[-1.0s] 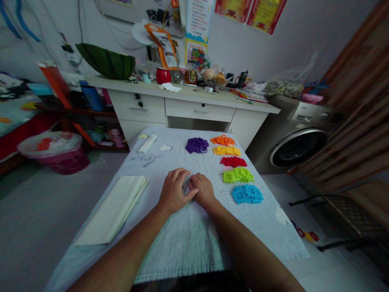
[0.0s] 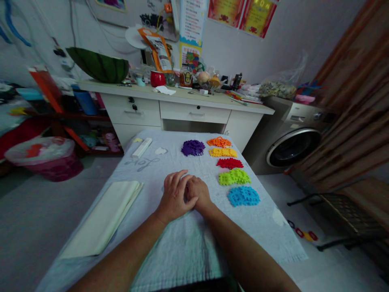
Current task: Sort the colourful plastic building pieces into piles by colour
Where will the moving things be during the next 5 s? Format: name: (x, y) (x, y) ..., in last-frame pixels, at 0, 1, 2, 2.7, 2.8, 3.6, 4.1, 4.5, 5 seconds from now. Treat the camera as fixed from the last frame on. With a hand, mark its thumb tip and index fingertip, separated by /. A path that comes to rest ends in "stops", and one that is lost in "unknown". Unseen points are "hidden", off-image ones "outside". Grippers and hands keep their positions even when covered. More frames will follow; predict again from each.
bunch of blue building pieces: (244, 196) (244, 196) (244, 196) (244, 196) (244, 196) (237, 196) (232, 197) (232, 197) (211, 188)
left hand: (194, 195)/(191, 177) (191, 192)/(191, 176) (193, 191)/(190, 172) (181, 188)/(186, 173) (182, 189)/(186, 174) (187, 197)/(192, 183) stops
right hand: (186, 185)/(185, 182) (187, 186)/(186, 183) (187, 186)/(186, 184) (207, 184)/(204, 178) (228, 180)/(226, 175) (235, 199)/(240, 186) (231, 205)/(233, 189) (233, 203)/(234, 191) (212, 194)/(213, 181)

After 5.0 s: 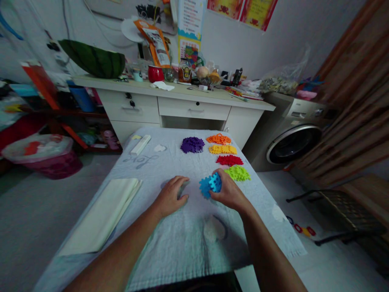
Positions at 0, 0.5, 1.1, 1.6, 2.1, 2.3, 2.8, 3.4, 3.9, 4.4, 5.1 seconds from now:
bunch of blue building pieces: (210, 185) (187, 178) (189, 180) (189, 183) (183, 184) (186, 184) (191, 186) (187, 180) (185, 180) (186, 180) (180, 186)
bunch of green building pieces: (238, 174) (238, 174) (238, 174) (238, 174) (238, 174) (238, 174) (238, 174) (227, 174) (220, 177) (208, 178) (181, 182)
left hand: (185, 195)/(190, 181) (185, 190)/(180, 168) (179, 178)/(181, 174) (171, 175)/(169, 168) (169, 174)/(166, 165) (184, 188)/(185, 173) (193, 199)/(195, 182) (180, 178)/(179, 177) (177, 177)/(173, 169) (185, 191)/(185, 179) (183, 189)/(177, 169)
right hand: (211, 191)/(212, 179) (188, 182)/(197, 162) (198, 173)/(195, 166) (205, 174)/(203, 162) (189, 180)/(189, 173) (186, 185)/(187, 174) (227, 163)/(230, 157) (229, 173)/(234, 166) (221, 178)/(225, 170) (211, 183)/(215, 169) (186, 176)/(186, 163)

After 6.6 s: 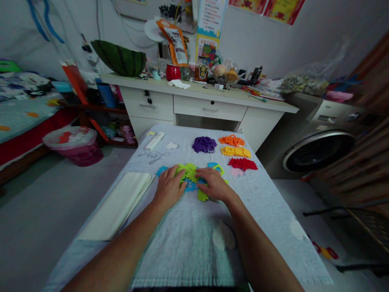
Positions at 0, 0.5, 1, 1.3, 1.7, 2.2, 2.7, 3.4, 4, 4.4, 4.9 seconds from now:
bunch of blue building pieces: (191, 186) (190, 185) (192, 184) (193, 186) (192, 185) (190, 180) (190, 179) (188, 175) (198, 186) (199, 187) (199, 183)
bunch of green building pieces: (191, 174) (193, 174) (194, 169) (193, 170) (193, 168) (196, 172) (197, 171) (202, 170) (208, 179) (204, 176) (211, 179)
left hand: (185, 182)/(185, 171) (184, 173)/(180, 167) (186, 183)/(192, 173) (190, 186)/(191, 184) (188, 181)/(191, 171) (187, 183)/(185, 176) (191, 193)/(192, 178) (189, 183)/(191, 185) (188, 194)/(194, 182) (193, 196)/(196, 188) (191, 194)/(195, 185)
right hand: (199, 185)/(195, 178) (206, 181)/(202, 183) (199, 183)/(196, 177) (199, 177)/(197, 169) (197, 180)/(190, 176) (200, 176)/(200, 175) (201, 177)/(203, 167) (198, 182)/(195, 181) (218, 187)/(210, 182) (213, 186)/(204, 185) (238, 167)/(241, 159)

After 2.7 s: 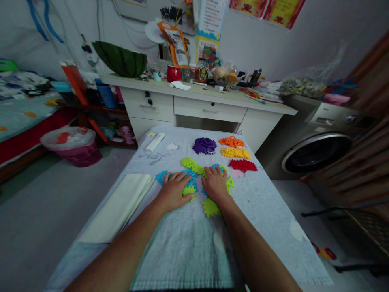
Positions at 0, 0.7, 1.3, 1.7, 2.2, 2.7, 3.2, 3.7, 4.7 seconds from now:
bunch of blue building pieces: (192, 181) (190, 177) (201, 187) (201, 189) (202, 186) stops
bunch of green building pieces: (198, 173) (203, 171) (209, 181) (205, 178) (211, 207) stops
bunch of red building pieces: (243, 165) (243, 165) (243, 165) (243, 165) (239, 165) (236, 165) (235, 166) (205, 176) (205, 180)
left hand: (192, 195)/(193, 179) (191, 185)/(192, 186) (189, 196)/(195, 183) (194, 197)/(197, 189) (192, 196)/(196, 187) (190, 192)/(193, 185) (191, 190)/(192, 184) (191, 190)/(190, 172) (180, 187)/(183, 185)
right hand: (202, 178)/(204, 169) (199, 184)/(196, 182) (218, 189)/(211, 184) (214, 188)/(205, 186) (238, 168)/(241, 160) (234, 171)/(239, 163) (239, 174)/(237, 165) (205, 181)/(203, 166) (211, 169)/(211, 162)

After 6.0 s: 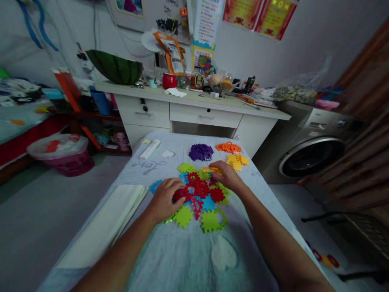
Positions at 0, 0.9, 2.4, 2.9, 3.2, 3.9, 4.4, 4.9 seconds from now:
bunch of yellow building pieces: (226, 165) (191, 190) (194, 190) (189, 198) (197, 194) (195, 192) stops
left hand: (183, 198)/(186, 188) (186, 202)/(188, 186) (181, 191)/(185, 186) (185, 192)/(183, 176) (190, 203)/(188, 190) (175, 181)/(171, 169) (179, 188)/(180, 182) (182, 194)/(179, 178)
right hand: (213, 174)/(209, 168) (226, 162)/(235, 156) (207, 171)/(207, 175) (198, 197)/(193, 197) (212, 171)/(209, 170) (229, 169)/(228, 164) (222, 172)/(226, 164) (231, 170)/(232, 163)

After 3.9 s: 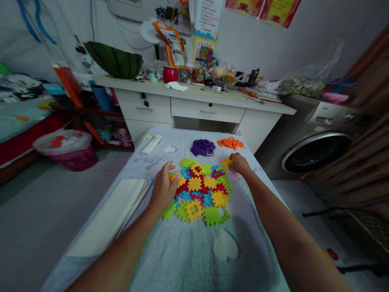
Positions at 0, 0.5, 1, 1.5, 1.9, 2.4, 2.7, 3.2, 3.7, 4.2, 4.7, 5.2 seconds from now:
bunch of yellow building pieces: (198, 187) (198, 187) (198, 187) (198, 184) (195, 188) (196, 187) (192, 204) stops
bunch of purple building pieces: (202, 148) (202, 148) (202, 148) (202, 148) (202, 148) (202, 148) (202, 148) (198, 146) (202, 146) (191, 172) (188, 183) (191, 187)
left hand: (177, 176)/(173, 164) (181, 182)/(182, 177) (184, 188)/(181, 173) (182, 180)/(179, 170) (182, 184)/(176, 170) (179, 182)/(180, 165) (176, 178)/(170, 162) (179, 179)/(174, 166) (179, 179)/(176, 167) (182, 180)/(179, 166) (185, 187)/(185, 172) (177, 184)/(182, 175)
right hand: (231, 164)/(230, 160) (224, 167)/(228, 160) (233, 165)/(234, 159) (214, 183)/(200, 172) (214, 187)/(201, 181) (215, 174)/(211, 168) (209, 157)/(210, 146) (193, 154)/(202, 139) (206, 153)/(207, 143) (197, 168)/(192, 159) (205, 192)/(199, 187) (208, 186)/(203, 185)

